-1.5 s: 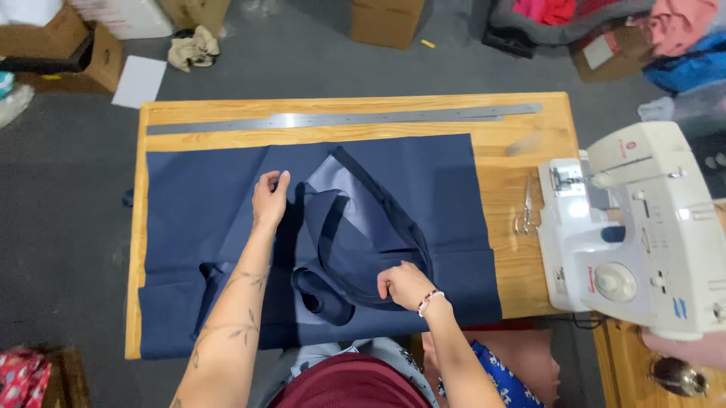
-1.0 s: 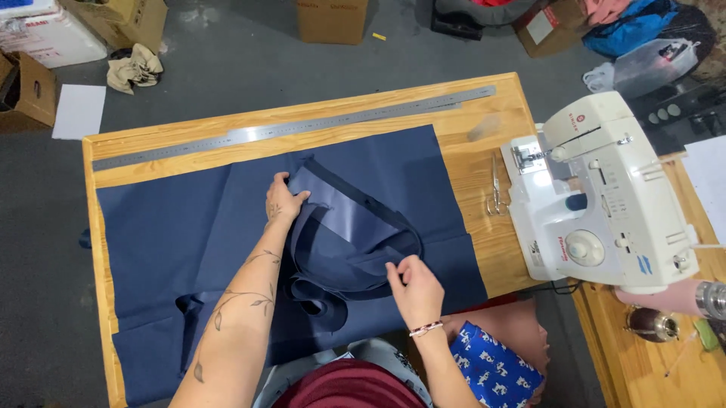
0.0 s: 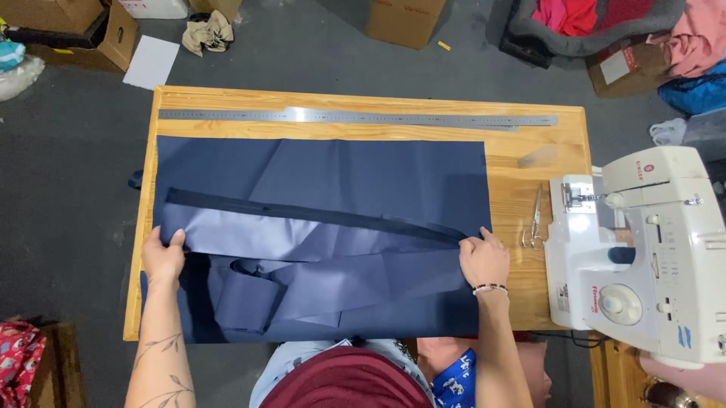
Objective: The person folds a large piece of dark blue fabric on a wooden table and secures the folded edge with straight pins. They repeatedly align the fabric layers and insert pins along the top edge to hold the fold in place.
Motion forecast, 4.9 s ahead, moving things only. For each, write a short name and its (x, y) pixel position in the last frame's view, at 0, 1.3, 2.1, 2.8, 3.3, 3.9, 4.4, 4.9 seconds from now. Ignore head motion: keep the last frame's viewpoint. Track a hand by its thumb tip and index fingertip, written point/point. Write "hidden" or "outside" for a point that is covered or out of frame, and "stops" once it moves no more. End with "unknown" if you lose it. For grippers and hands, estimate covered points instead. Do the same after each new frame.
long navy fabric strip with zipper: (323, 240) (317, 262) (313, 242) (332, 224) (340, 206) (376, 171) (392, 154) (388, 151)
left hand: (177, 230)/(166, 225) (134, 251)/(131, 253) (113, 247)/(115, 246) (311, 209)/(309, 192) (475, 179)/(482, 174) (475, 156)/(481, 147) (481, 154)/(485, 145) (477, 149)/(481, 142)
right hand: (467, 240)/(461, 246) (480, 273)/(476, 260) (501, 231)/(484, 220) (475, 224)/(487, 218) (470, 205)/(474, 197) (468, 209)/(467, 214) (489, 175)/(488, 176) (519, 160)/(547, 158)

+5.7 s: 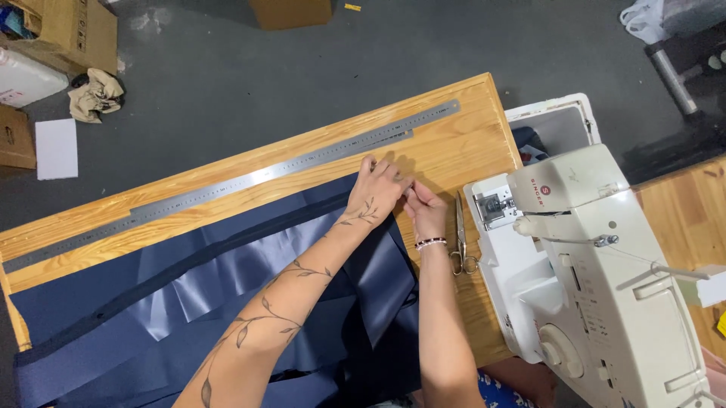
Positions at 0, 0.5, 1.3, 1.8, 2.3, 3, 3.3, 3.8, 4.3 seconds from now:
long navy fabric strip with zipper: (227, 274) (227, 274) (227, 274) (227, 274) (227, 274) (227, 274) (227, 274) (233, 261) (227, 263)
small translucent pin container: (403, 181) (397, 178) (402, 178) (409, 173) (438, 127) stops
left hand: (402, 187)/(407, 184) (404, 186)/(408, 164) (406, 183)/(416, 162) (410, 179)/(421, 157) (447, 137)/(449, 113) (423, 139)/(421, 107) (374, 235)/(365, 189) (368, 244)/(362, 207) (372, 241)/(367, 202)
right hand: (406, 191)/(413, 180) (408, 176)/(408, 172) (415, 172)/(415, 169) (434, 171)/(436, 170) (421, 176)/(422, 175) (428, 178)/(430, 177) (426, 191)/(423, 187) (379, 223)/(378, 224) (388, 229)/(386, 232)

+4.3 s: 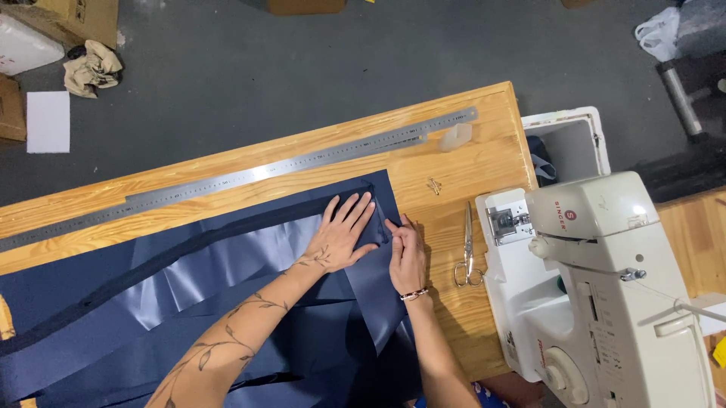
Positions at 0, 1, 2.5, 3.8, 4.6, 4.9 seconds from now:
large dark blue fabric sheet: (216, 312) (216, 312) (216, 312) (199, 315) stops
left hand: (377, 246)/(375, 205) (392, 233)/(390, 186) (389, 226)/(387, 186) (372, 179)/(367, 168) (376, 182)/(375, 174) (375, 179)/(376, 173)
right hand: (396, 234)/(393, 237) (400, 243)/(398, 242) (407, 180)/(408, 177) (388, 171)/(392, 177) (387, 175)/(390, 177) (392, 172)/(395, 172)

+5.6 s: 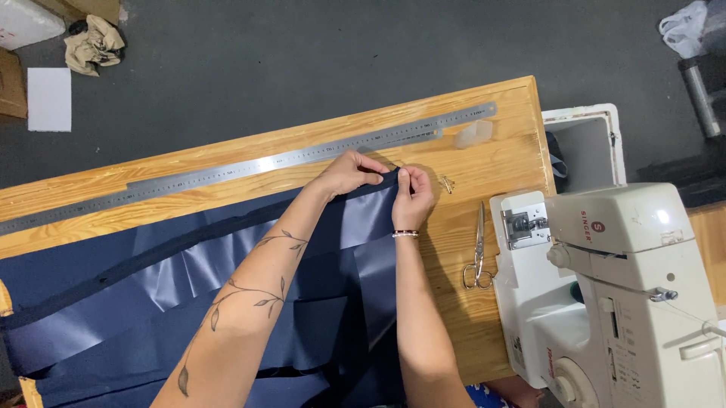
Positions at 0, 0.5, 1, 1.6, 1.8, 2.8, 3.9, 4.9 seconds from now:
long navy fabric strip with zipper: (227, 252) (225, 254) (226, 258) (214, 265) (220, 253) (220, 253) (229, 255) (225, 257)
large dark blue fabric sheet: (198, 315) (197, 317) (212, 322) (219, 317) stops
left hand: (385, 179)/(388, 170) (384, 178)/(387, 170) (366, 175)/(374, 164) (105, 337)/(94, 327) (92, 342)/(81, 332) (276, 310)/(281, 297) outside/(6, 317) (84, 320)/(97, 320)
right hand: (403, 169)/(402, 168) (396, 177)/(396, 172) (398, 180)/(396, 163) (386, 186)/(388, 174) (454, 187)/(461, 185) (450, 190)/(453, 192) outside/(4, 320) (1, 244)/outside

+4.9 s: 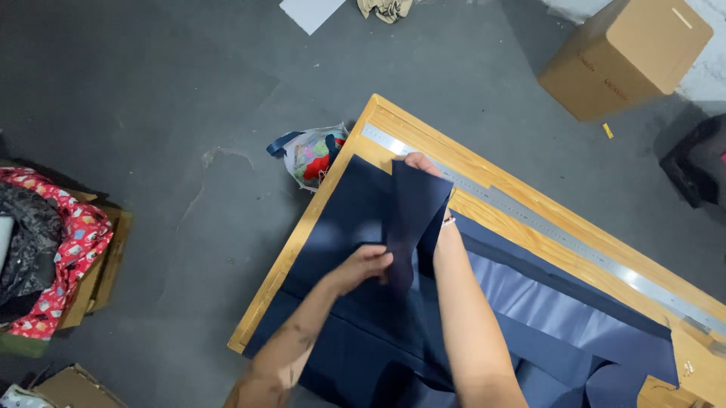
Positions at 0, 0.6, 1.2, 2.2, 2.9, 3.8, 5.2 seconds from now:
long navy fabric strip with zipper: (499, 289) (491, 288) (494, 284) (493, 283) (500, 279) (500, 276) (496, 272)
straight pin: hidden hidden hidden hidden hidden (374, 141) (367, 164)
left hand: (394, 259)/(394, 264) (343, 207)/(342, 187) (361, 195)/(357, 180) (348, 173)/(344, 166) (369, 175)/(359, 152) (355, 169)/(349, 163) (359, 157)/(347, 156)
right hand: (406, 165)/(405, 163) (363, 189)/(362, 187) (371, 187)/(370, 185) (357, 169)/(355, 164) (360, 158)/(359, 152) (382, 134)/(382, 130) (371, 168)/(372, 163)

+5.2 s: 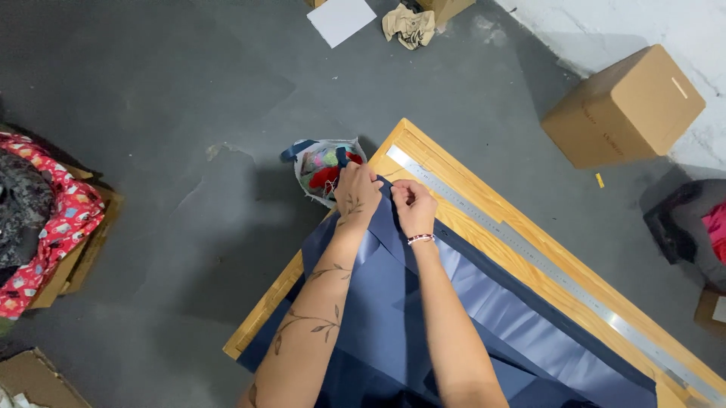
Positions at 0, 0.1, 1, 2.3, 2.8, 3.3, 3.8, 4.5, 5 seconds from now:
long navy fabric strip with zipper: (499, 308) (500, 308) (499, 303) (502, 303) (500, 304) (496, 302) (510, 316) (503, 310) (511, 317)
large dark blue fabric sheet: (425, 340) (421, 339) (425, 339) (420, 338) (424, 341) (458, 346) (447, 381) (462, 373) (477, 385)
left hand: (386, 180)/(372, 177) (390, 173)/(371, 177) (378, 175)/(369, 164) (382, 177)/(372, 176) (385, 178)/(384, 176) (377, 180)/(374, 170) (391, 226)/(405, 196) (431, 237)/(405, 198) (436, 242)/(412, 202)
right hand: (393, 191)/(395, 187) (393, 192)/(395, 187) (390, 193)/(392, 190) (389, 192)/(390, 188) (389, 189)/(394, 180) (392, 231)/(406, 212) (441, 303)/(471, 283) (616, 356)/(654, 376) (626, 365)/(661, 390)

